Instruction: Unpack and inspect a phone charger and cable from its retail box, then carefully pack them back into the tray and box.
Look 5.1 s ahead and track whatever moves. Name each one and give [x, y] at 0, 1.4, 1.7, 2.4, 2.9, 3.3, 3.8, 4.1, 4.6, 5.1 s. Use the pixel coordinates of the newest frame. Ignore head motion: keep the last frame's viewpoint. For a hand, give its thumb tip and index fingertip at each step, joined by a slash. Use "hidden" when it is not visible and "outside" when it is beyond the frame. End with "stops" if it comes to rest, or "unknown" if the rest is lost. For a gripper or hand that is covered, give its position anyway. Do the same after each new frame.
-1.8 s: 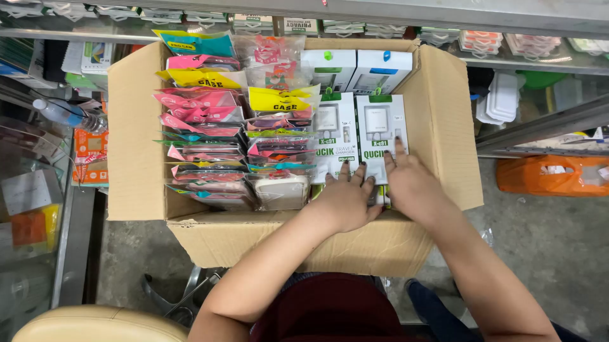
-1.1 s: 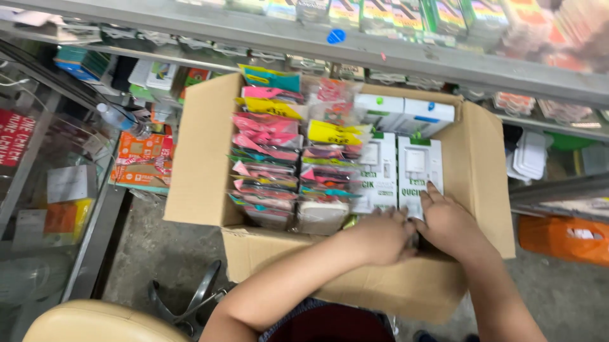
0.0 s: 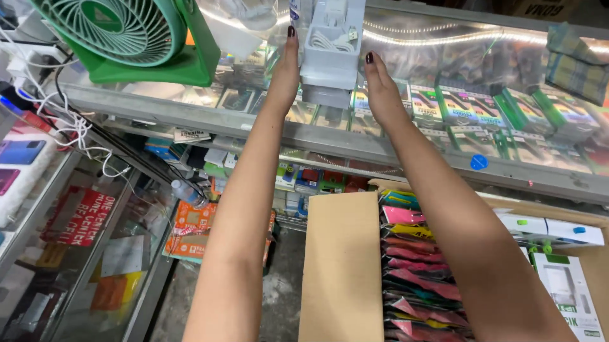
white plastic tray: [332, 38] [416, 83] [522, 158] [468, 290] [451, 275] [475, 292] [465, 288] [463, 289] [468, 299] [474, 290]
white charger plug: [335, 7] hidden hidden [464, 260] [450, 248] [472, 264] [461, 257] [457, 255] [466, 280] [533, 326]
coiled white USB cable: [332, 42] [420, 74] [530, 172] [482, 338] [459, 323] outside outside outside outside outside
white and blue charger retail box: [327, 93] [416, 117] [534, 245] outside outside outside outside stops
left hand: [288, 42]/[296, 45] [382, 66]/[394, 51] [469, 178]/[452, 135] outside/[421, 295] outside/[413, 287] outside/[434, 285] outside/[444, 287] outside/[440, 283] outside/[435, 279] outside/[440, 282]
right hand: [369, 63]/[372, 54] [463, 81]/[455, 57] [600, 203]/[569, 152] outside/[500, 289] [467, 339]/[483, 289] [524, 303]/[523, 268] [469, 280]/[464, 236] [463, 271]/[464, 233] [474, 288]/[463, 256] outside/[540, 295]

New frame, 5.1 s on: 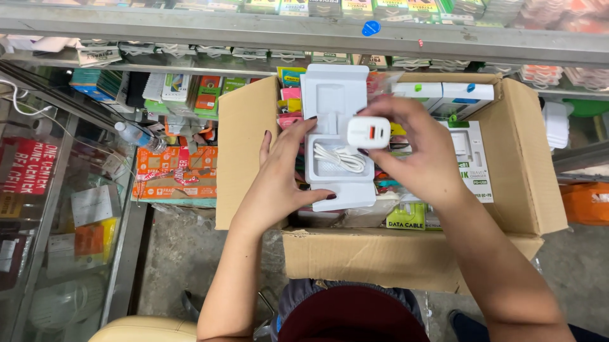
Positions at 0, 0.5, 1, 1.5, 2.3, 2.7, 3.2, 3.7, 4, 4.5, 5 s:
white charger plug: [368, 132] [403, 180] [427, 189] [432, 195] [407, 192] [277, 166] [301, 158] [301, 156] [304, 157] [296, 153] [331, 178]
coiled white USB cable: [339, 158] [342, 155] [345, 152] [345, 152] [345, 152] [345, 152] [334, 156] [349, 124] [365, 109] [435, 87] [482, 156]
left hand: [331, 196]/[308, 122] [391, 206]/[388, 157] [418, 219]/[414, 163] [422, 223]/[419, 173] [414, 211]/[409, 172] [301, 178]/[268, 148] [323, 162]/[289, 144] [318, 164]/[289, 140] [317, 165]/[291, 141] [317, 158]/[283, 137] [330, 180]/[324, 153]
right hand: [366, 152]/[375, 106] [403, 193]/[413, 163] [446, 201]/[461, 155] [471, 223]/[452, 168] [418, 219]/[419, 177] [399, 165]/[399, 139] [336, 168]/[338, 150] [356, 140]/[363, 119] [374, 106]/[370, 94] [450, 86]/[434, 75] [506, 164]/[491, 154]

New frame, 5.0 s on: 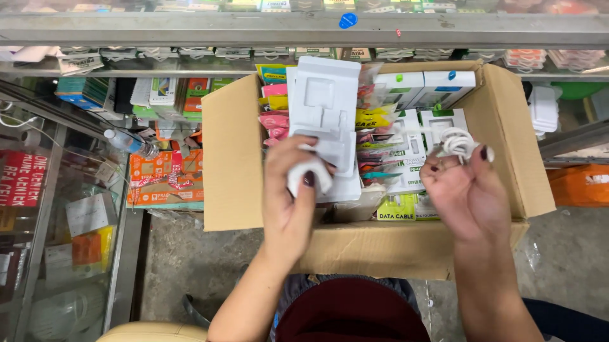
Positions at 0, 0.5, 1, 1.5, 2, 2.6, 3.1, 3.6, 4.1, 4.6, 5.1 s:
white plastic tray: [324, 116] [324, 116] [324, 116] [324, 116] [324, 116] [324, 116] [324, 116] [324, 116] [324, 116] [324, 116] [342, 121]
white charger plug: [309, 177] [403, 190] [417, 185] [399, 177] [395, 175] [387, 181] [411, 200] [385, 229] [358, 212] [303, 78] [333, 84]
coiled white USB cable: [457, 145] [468, 192] [487, 185] [476, 174] [469, 173] [458, 174] [466, 178] [439, 207] [404, 197] [416, 107] [388, 97]
left hand: [308, 179]/[300, 152] [433, 209]/[434, 184] [440, 201]/[448, 185] [421, 192]/[429, 175] [418, 187]/[425, 173] [417, 192]/[413, 176] [429, 206]/[432, 186] [404, 240]/[408, 218] [357, 206]/[373, 181] [305, 65]/[296, 45] [341, 79]/[325, 66]
right hand: [486, 151]/[471, 142] [459, 205]/[460, 180] [462, 198]/[457, 172] [457, 185]/[453, 170] [453, 181]/[454, 173] [458, 184]/[464, 173] [453, 213]/[469, 215] [431, 233]/[431, 231] [402, 204]/[406, 179] [404, 102]/[403, 99] [358, 107]/[374, 100]

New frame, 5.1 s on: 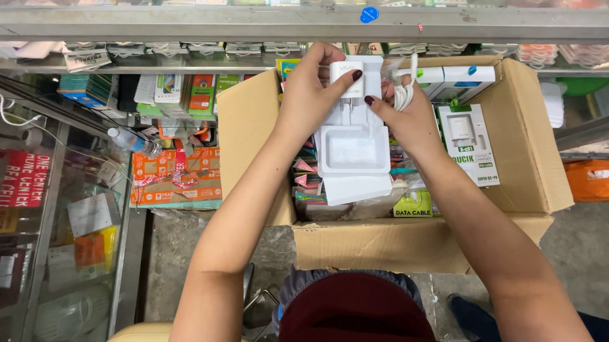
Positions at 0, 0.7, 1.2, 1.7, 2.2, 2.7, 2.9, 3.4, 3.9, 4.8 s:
white plastic tray: [354, 118] [371, 123] [387, 126] [388, 129] [380, 130] [369, 129] [364, 129] [358, 126] [373, 123] [384, 135]
white charger plug: [346, 80] [358, 82] [374, 88] [376, 93] [371, 93] [356, 94] [353, 96] [346, 93] [362, 88] [379, 106]
coiled white USB cable: [403, 93] [431, 97] [464, 106] [465, 110] [457, 112] [476, 170] [416, 177] [381, 182] [380, 181] [380, 196]
left hand: [354, 75]/[338, 61] [367, 80]/[346, 62] [383, 87]/[336, 34] [389, 98]/[343, 31] [360, 155]/[345, 94] [353, 150]/[322, 100] [356, 152]/[319, 104] [348, 152]/[324, 115] [375, 179]/[354, 132] [379, 194]/[359, 147]
right hand: [369, 103]/[386, 97] [390, 100]/[410, 92] [414, 103]/[440, 98] [416, 105]/[441, 100] [422, 104]/[442, 105] [508, 147]/[469, 148] [423, 167]/[408, 143] [388, 183]/[406, 167] [386, 180]/[399, 167] [407, 144]/[433, 115]

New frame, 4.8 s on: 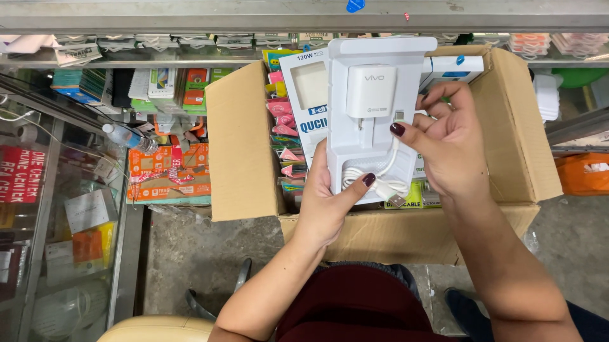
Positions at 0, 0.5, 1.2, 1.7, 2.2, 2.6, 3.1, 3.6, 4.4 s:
white plastic tray: [375, 119] [377, 121] [359, 109] [366, 111] [376, 111] [394, 119] [446, 83] [386, 94] [339, 106]
white charger plug: [371, 91] [372, 92] [352, 76] [358, 81] [369, 81] [391, 88] [454, 49] [379, 64] [329, 80]
coiled white USB cable: [373, 182] [373, 183] [362, 167] [365, 165] [372, 164] [386, 172] [428, 133] [383, 139] [351, 142]
white and blue charger retail box: [310, 116] [310, 116] [310, 116] [310, 116] [310, 116] [310, 116] [332, 116] [333, 119] [230, 98]
left hand: [371, 180]/[352, 134] [373, 180]/[354, 137] [352, 165]/[340, 124] [361, 167]/[350, 131] [371, 170]/[357, 131] [382, 177]/[370, 139] [312, 153]/[286, 117] [333, 148]/[301, 118] [226, 137]/[177, 102]
right hand: [399, 129]/[426, 100] [401, 128]/[422, 91] [385, 187]/[402, 115] [393, 177]/[419, 103] [395, 176]/[386, 158] [401, 184]/[399, 148] [448, 141]/[445, 117] [409, 132]/[398, 118] [370, 138]/[384, 105]

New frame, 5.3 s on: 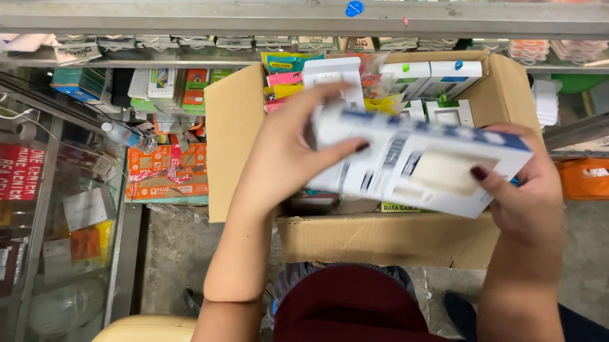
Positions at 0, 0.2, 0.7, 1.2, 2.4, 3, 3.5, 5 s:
white plastic tray: [333, 84] [333, 84] [333, 84] [333, 84] [333, 84] [333, 84] [333, 84] [349, 113]
white and blue charger retail box: [414, 163] [408, 111] [393, 188] [400, 160] [401, 177] [401, 169] [339, 188] [231, 126]
left hand: [357, 160]/[357, 113] [345, 145]/[309, 76] [357, 183]/[341, 105] [360, 156]/[341, 125] [349, 195]/[364, 157] [357, 188]/[332, 160] [372, 230]/[392, 196] [190, 141]/[240, 99]
right hand: [464, 178]/[479, 148] [459, 178]/[475, 144] [456, 177]/[462, 97] [432, 153]/[459, 109] [428, 187]/[447, 166] [427, 188]/[454, 142] [393, 231]/[399, 173] [378, 130]/[379, 112]

